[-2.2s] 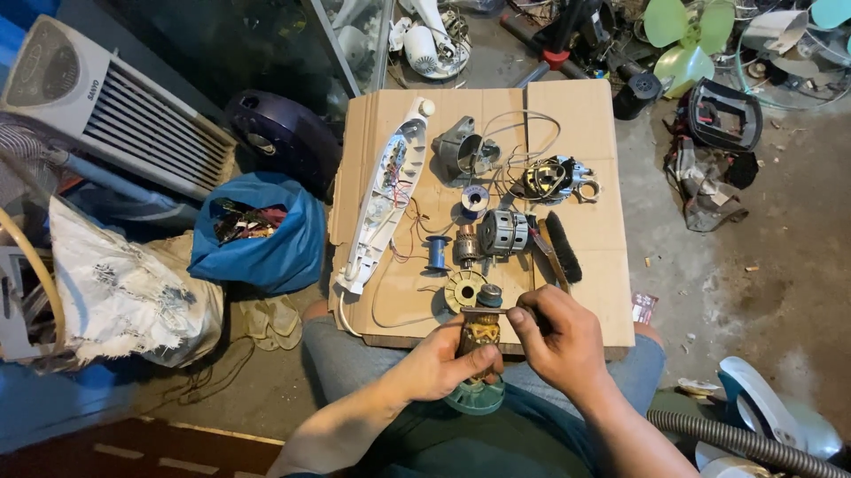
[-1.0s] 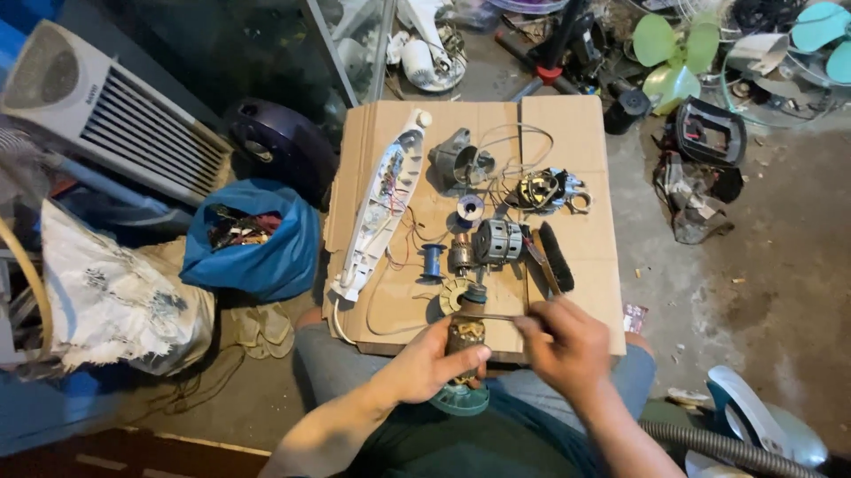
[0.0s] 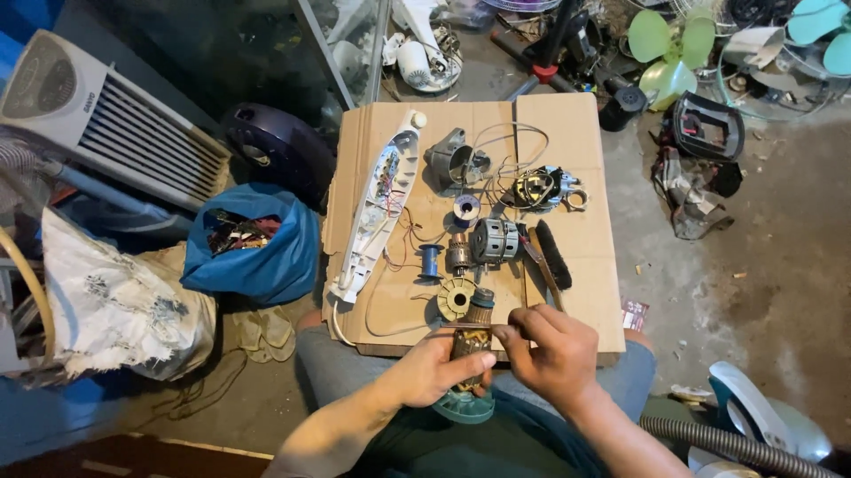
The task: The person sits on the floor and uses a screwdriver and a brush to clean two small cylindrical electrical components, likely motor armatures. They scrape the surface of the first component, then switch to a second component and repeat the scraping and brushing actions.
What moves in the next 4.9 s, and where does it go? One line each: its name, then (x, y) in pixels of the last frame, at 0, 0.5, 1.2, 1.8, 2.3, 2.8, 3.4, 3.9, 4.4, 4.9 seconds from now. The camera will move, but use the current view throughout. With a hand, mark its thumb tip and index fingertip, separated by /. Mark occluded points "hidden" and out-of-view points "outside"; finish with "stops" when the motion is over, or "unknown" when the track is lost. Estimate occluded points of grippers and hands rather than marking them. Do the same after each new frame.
motor armature with green end cap: (471, 348) (471, 345) (476, 339) (453, 299) (468, 287) (469, 283) (475, 283) (478, 281) (475, 282) (474, 287)
thin screwdriver-like scraping tool: (487, 327) (496, 308) (502, 316) (532, 296) (541, 285) (506, 303) (505, 291) (504, 286) (500, 281) (494, 276)
left hand: (485, 362)/(486, 369) (487, 356)/(488, 341) (490, 351)/(481, 355) (467, 320)/(452, 287) (476, 304)/(467, 274) (484, 290)/(472, 262) (485, 293)/(473, 269) (489, 293)/(474, 274) (478, 294)/(468, 271) (479, 304)/(467, 279)
right hand: (504, 325)/(511, 323) (513, 307)/(521, 306) (507, 313)/(515, 309) (547, 297)/(542, 308) (545, 293)/(537, 306) (512, 328)/(508, 304) (506, 318)/(501, 288) (507, 316)/(501, 282) (502, 313)/(500, 281) (499, 303)/(496, 284)

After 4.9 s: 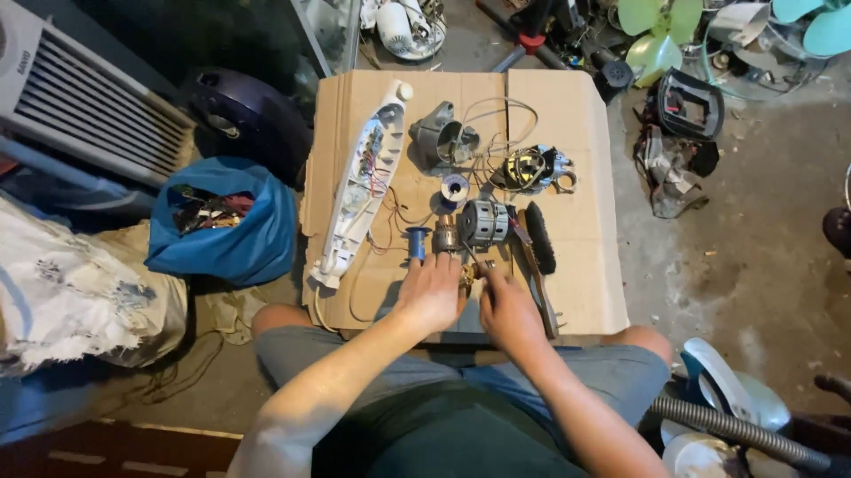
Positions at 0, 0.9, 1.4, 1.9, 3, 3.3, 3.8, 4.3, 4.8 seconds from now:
thin screwdriver-like scraping tool: (480, 266) (486, 272) (493, 294) (486, 280) (487, 290) (485, 288) (489, 273) (490, 288) (487, 275)
right hand: (484, 294)/(481, 274) (492, 305)/(488, 277) (496, 320)/(491, 297) (490, 307)/(486, 289) (489, 322)/(485, 296) (488, 320)/(484, 296) (491, 301)/(490, 281) (494, 317)/(489, 293) (488, 303)/(488, 277)

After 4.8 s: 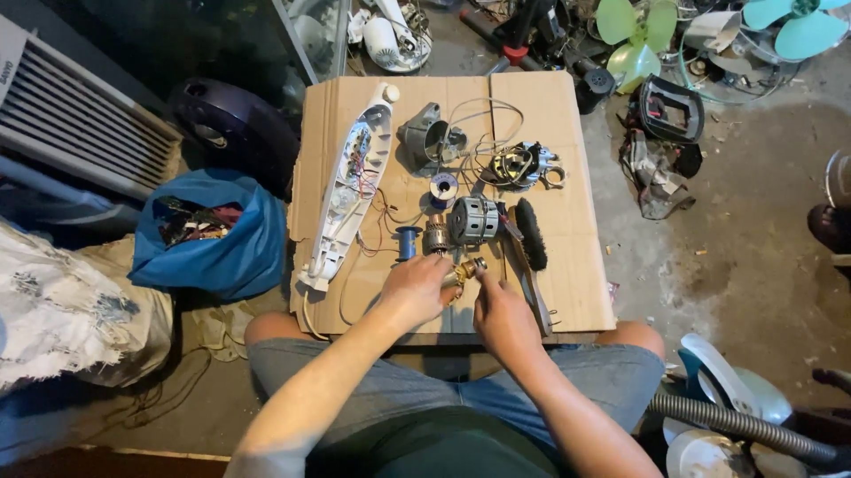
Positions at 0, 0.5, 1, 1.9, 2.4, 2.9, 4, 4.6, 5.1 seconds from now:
thin screwdriver-like scraping tool: (479, 272) (483, 283) (481, 280) (476, 268) (482, 283) (479, 272) (493, 282) (488, 285) (480, 270)
right hand: (482, 300)/(479, 274) (488, 316)/(484, 295) (485, 307)/(479, 286) (482, 297)/(478, 276) (490, 317)/(483, 291) (486, 302)/(480, 277) (509, 307)/(495, 293) (502, 311)/(488, 294) (489, 302)/(481, 276)

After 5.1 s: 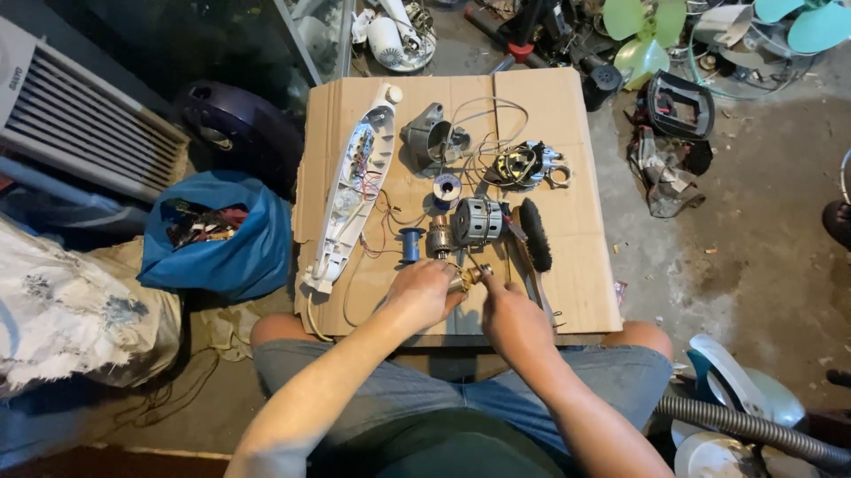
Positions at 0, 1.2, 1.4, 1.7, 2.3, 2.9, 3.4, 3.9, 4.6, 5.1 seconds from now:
thin screwdriver-like scraping tool: (483, 272) (484, 294) (478, 272) (478, 270) (477, 270) (488, 279) (484, 287) (475, 272) (480, 269) (491, 287)
right hand: (492, 304)/(484, 278) (496, 334)/(489, 302) (492, 307)/(481, 281) (494, 306)/(483, 279) (493, 301)/(482, 277) (508, 310)/(489, 285) (505, 316)/(488, 292) (489, 301)/(481, 276) (489, 297)/(481, 278) (510, 316)/(494, 293)

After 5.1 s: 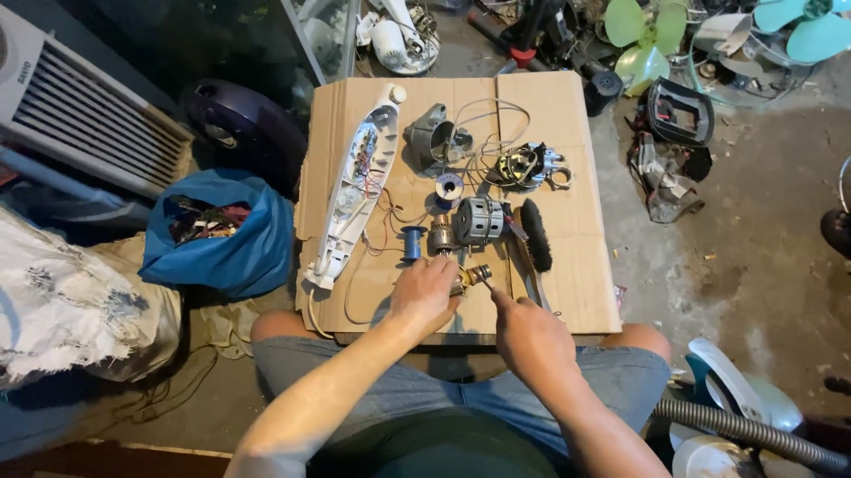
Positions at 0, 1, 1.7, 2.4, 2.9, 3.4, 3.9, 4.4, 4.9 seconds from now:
thin screwdriver-like scraping tool: (492, 289) (495, 293) (496, 293) (486, 283) (490, 284) (480, 272) (486, 283) (479, 269) (477, 274)
right hand: (511, 318)/(495, 295) (502, 318)/(495, 293) (510, 319)/(496, 296) (496, 320)/(489, 276) (502, 327)/(497, 285) (494, 309)/(484, 276) (506, 324)/(491, 293) (494, 308)/(482, 276) (489, 314)/(483, 272)

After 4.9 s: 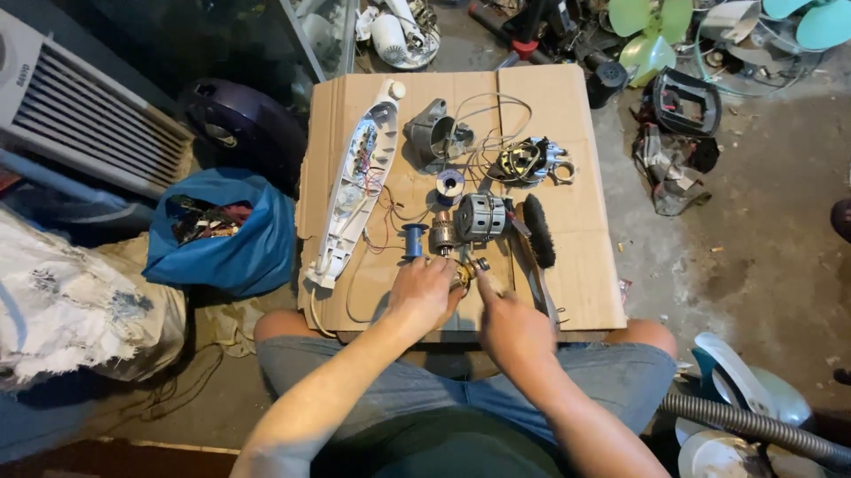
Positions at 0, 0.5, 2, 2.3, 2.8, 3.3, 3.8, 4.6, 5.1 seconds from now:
thin screwdriver-like scraping tool: (479, 272) (478, 281) (486, 273) (490, 279) (481, 269) (487, 287) (479, 269) (530, 291) (526, 296)
right hand: (490, 312)/(485, 270) (486, 330)/(485, 281) (498, 313)/(488, 278) (506, 313)/(494, 284) (495, 305)/(485, 272) (504, 326)/(492, 294) (490, 307)/(483, 272) (538, 314)/(537, 295) (534, 304)/(524, 293)

